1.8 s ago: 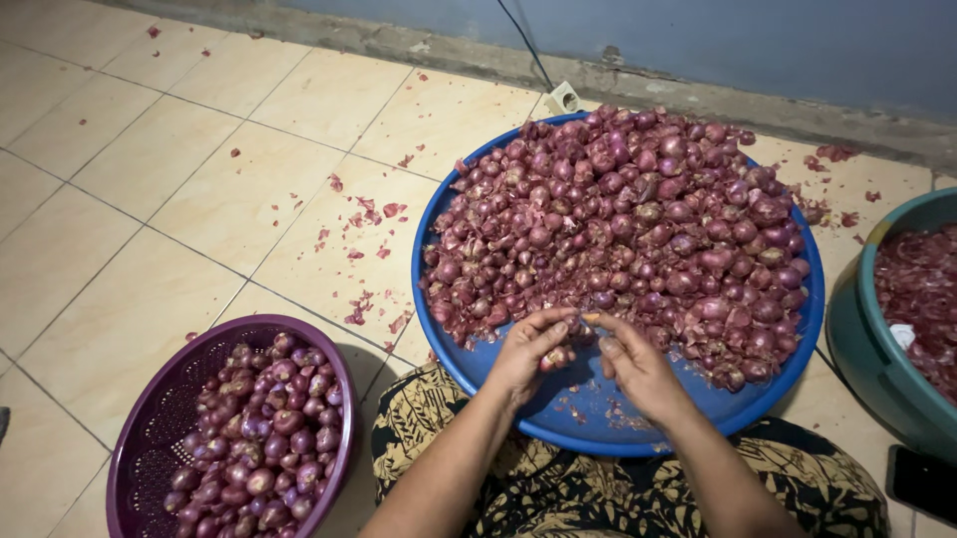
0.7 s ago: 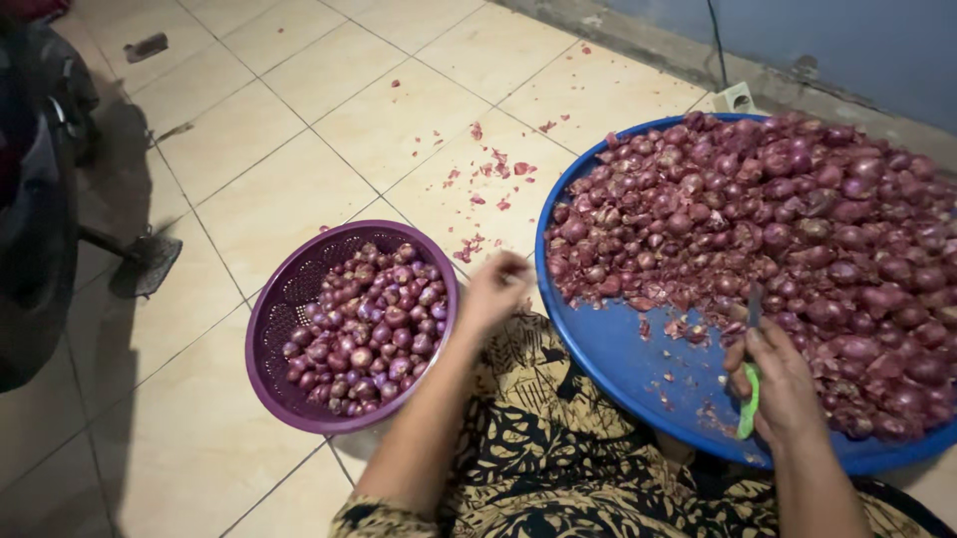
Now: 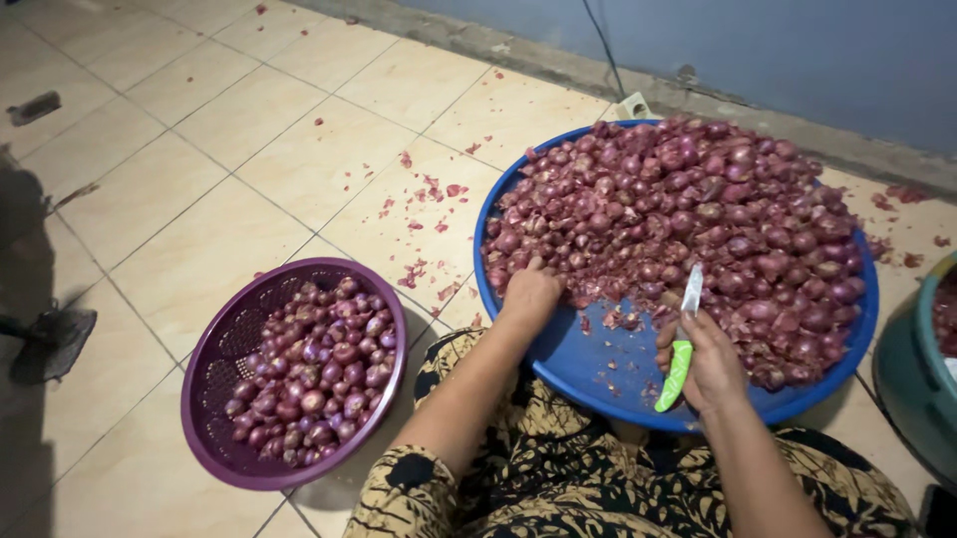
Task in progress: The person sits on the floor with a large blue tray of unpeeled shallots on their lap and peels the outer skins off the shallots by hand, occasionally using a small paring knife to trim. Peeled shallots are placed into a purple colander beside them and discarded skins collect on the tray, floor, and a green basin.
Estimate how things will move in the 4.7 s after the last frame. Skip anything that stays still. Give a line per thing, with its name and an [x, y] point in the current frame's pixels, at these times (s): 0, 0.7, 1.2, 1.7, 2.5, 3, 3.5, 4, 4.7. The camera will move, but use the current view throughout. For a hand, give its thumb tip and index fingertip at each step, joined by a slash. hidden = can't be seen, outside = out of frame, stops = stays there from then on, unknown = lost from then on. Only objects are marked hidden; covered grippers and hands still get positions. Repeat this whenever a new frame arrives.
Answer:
green-handled paring knife: [682, 341] [694, 347] [657, 323] [634, 325] [654, 329] [651, 326] [652, 326] [655, 325] [640, 335]
left hand: [557, 286]/[559, 281] [578, 279]/[582, 271] [621, 318]/[621, 313] [617, 317]/[614, 306] [632, 338]/[633, 316] [626, 331]/[630, 312] [626, 326]/[626, 318] [625, 328]/[622, 315] [633, 339]/[622, 329]
right hand: [687, 315]/[667, 301] [683, 328]/[672, 309] [634, 330]/[635, 316] [640, 341]/[644, 309] [661, 345]/[656, 319] [657, 347]/[653, 316] [663, 345]/[653, 317] [666, 343]/[657, 316] [645, 340]/[648, 324]

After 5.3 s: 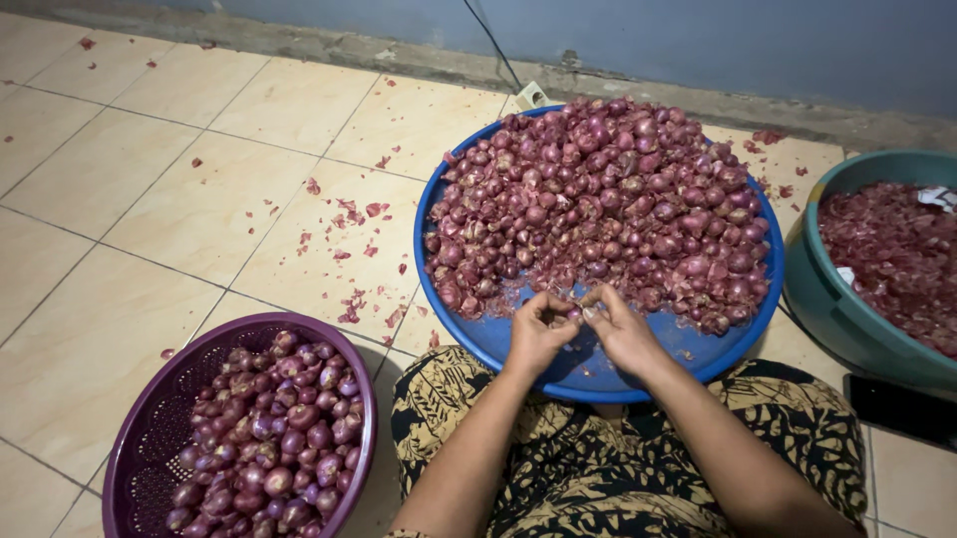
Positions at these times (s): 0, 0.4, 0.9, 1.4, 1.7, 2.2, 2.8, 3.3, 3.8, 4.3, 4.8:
green-handled paring knife: [614, 282] [632, 262] [609, 279] [585, 298] [569, 305] hidden hidden [595, 284] [597, 288] stops
round purple shallot: hidden hidden [580, 286] [562, 299] [562, 306] [576, 313] [570, 309] hidden hidden hidden hidden
left hand: [579, 323]/[571, 313] [559, 307]/[556, 303] [560, 297]/[568, 286] [557, 302]/[554, 290] [556, 306]/[549, 298] [575, 318]/[570, 308] [560, 306]/[561, 307] [522, 287]/[523, 301] [560, 303]/[565, 295] [574, 320]/[569, 291] [568, 316]/[563, 293]
right hand: [589, 313]/[587, 302] [614, 269]/[629, 254] [578, 291]/[588, 277] [588, 302]/[581, 281] [578, 316]/[574, 293] [584, 307]/[580, 302] [585, 317]/[579, 304] [587, 295]/[594, 280] [574, 310]/[579, 295] [585, 301]/[585, 295] [590, 301]/[585, 293]

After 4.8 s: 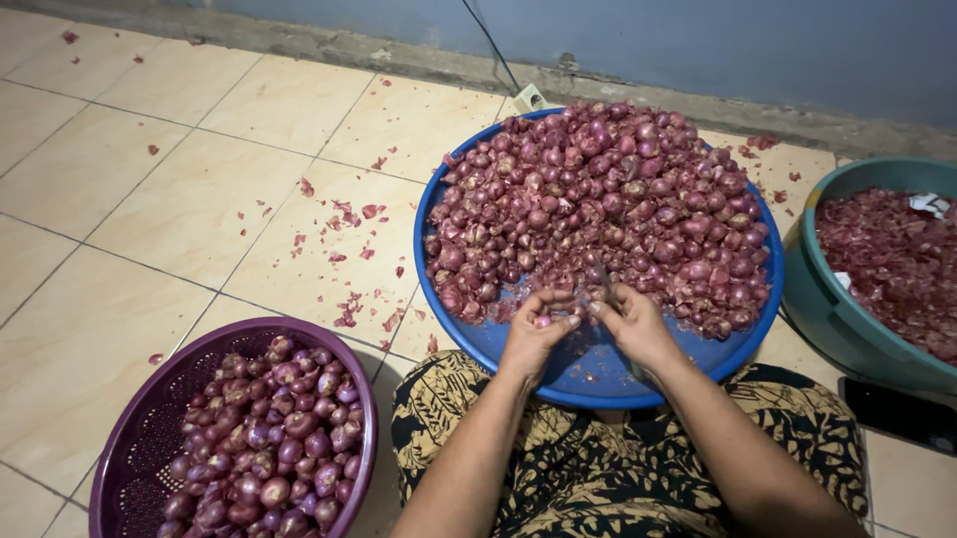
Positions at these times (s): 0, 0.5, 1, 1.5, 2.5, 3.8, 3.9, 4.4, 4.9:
green-handled paring knife: [607, 291] [587, 305] [588, 303] [581, 308] hidden [603, 267] [604, 273] [607, 307] [590, 313]
left hand: [573, 320]/[568, 298] [572, 319]/[565, 297] [563, 309]/[562, 295] [563, 310]/[560, 298] [569, 317]/[560, 306] [550, 298]/[554, 299] [551, 297]/[555, 292] [566, 308]/[566, 299] [574, 318]/[569, 303]
right hand: [594, 306]/[589, 297] [598, 317]/[584, 304] [600, 312]/[585, 296] [595, 318]/[581, 299] [587, 319]/[581, 309] [586, 280]/[598, 253] [582, 277]/[599, 258] [583, 311]/[584, 295] [597, 326]/[591, 298]

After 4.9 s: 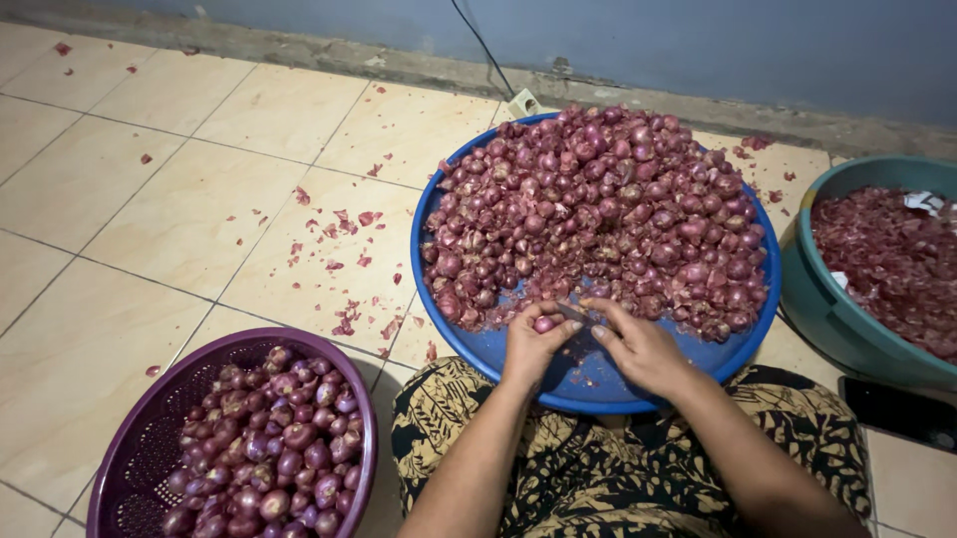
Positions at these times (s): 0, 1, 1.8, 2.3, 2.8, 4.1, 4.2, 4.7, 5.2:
green-handled paring knife: [589, 318] hidden [615, 328] [613, 306] [609, 324] [624, 309] [628, 309] [606, 303] hidden
left hand: [574, 323]/[567, 309] [587, 334]/[581, 323] [576, 325]/[579, 322] [587, 337]/[576, 312] [573, 318]/[581, 329] [517, 283]/[519, 277] [520, 278]/[520, 273] [561, 318]/[561, 307] [550, 316]/[541, 307]
right hand: [596, 331]/[590, 303] [594, 321]/[590, 307] [592, 330]/[589, 314] [594, 321]/[593, 308] [586, 327]/[586, 321] [614, 296]/[603, 280] [618, 295]/[606, 279] [575, 315]/[575, 307] [573, 323]/[567, 298]

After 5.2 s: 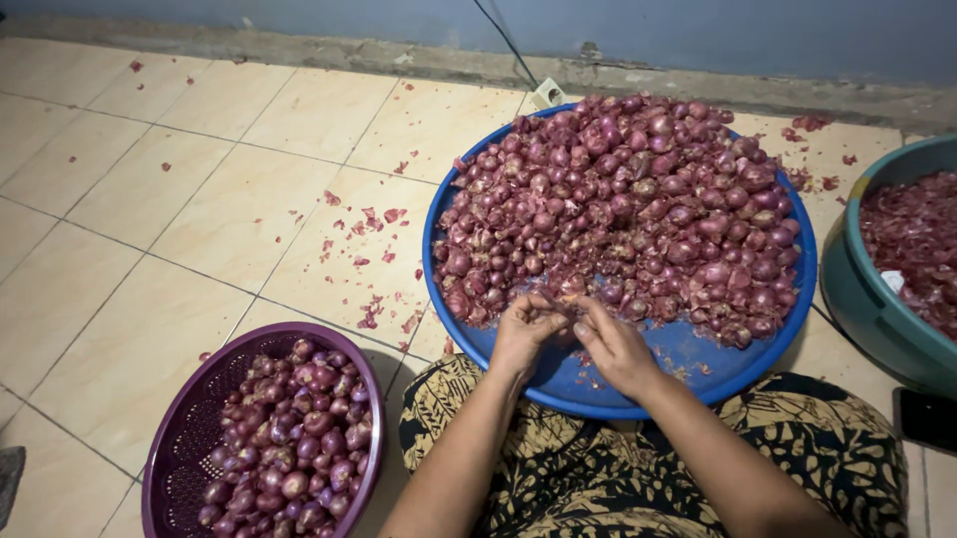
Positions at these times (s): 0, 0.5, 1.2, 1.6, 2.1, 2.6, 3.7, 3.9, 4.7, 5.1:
green-handled paring knife: hidden hidden [630, 318] [607, 310] [626, 315] hidden hidden [608, 295] [608, 316] [608, 327]
small reddish shallot: hidden hidden hidden [577, 319] [575, 323] [567, 311] [516, 310] hidden hidden hidden
left hand: [559, 316]/[550, 306] [575, 328]/[571, 319] [567, 319]/[568, 307] [573, 324]/[574, 320] [565, 322]/[571, 311] [553, 315]/[552, 301] [518, 289]/[522, 286] [488, 299]/[492, 285] [491, 294]/[491, 279] [567, 324]/[577, 320]
right hand: [577, 325]/[573, 299] [584, 320]/[576, 316] [628, 295]/[614, 283] [589, 319]/[585, 314] [601, 314]/[605, 286] [585, 322]/[573, 300] [601, 311]/[600, 280] [607, 303]/[603, 278] [602, 307]/[594, 294] [574, 331]/[579, 312]

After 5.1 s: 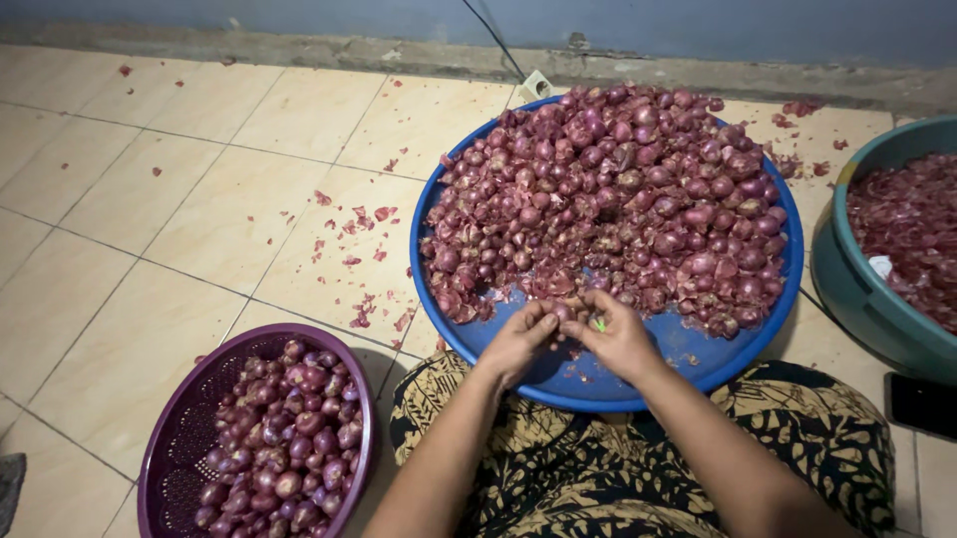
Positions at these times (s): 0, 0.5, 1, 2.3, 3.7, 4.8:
green-handled paring knife: [597, 320] [590, 308] [566, 312] [553, 310] [567, 313] [566, 313]
large purple shallot: [558, 312] [565, 325] [549, 314] [541, 317] stops
left hand: [556, 317]/[566, 313] [567, 337]/[561, 314] [555, 323]/[543, 305] [543, 316]/[537, 308] [529, 303]/[535, 297] [523, 301]/[542, 302]
right hand: [563, 324]/[567, 306] [576, 310]/[572, 307] [574, 320]/[561, 308] [567, 324]/[564, 300] [577, 319]/[564, 297] [573, 328]/[560, 298]

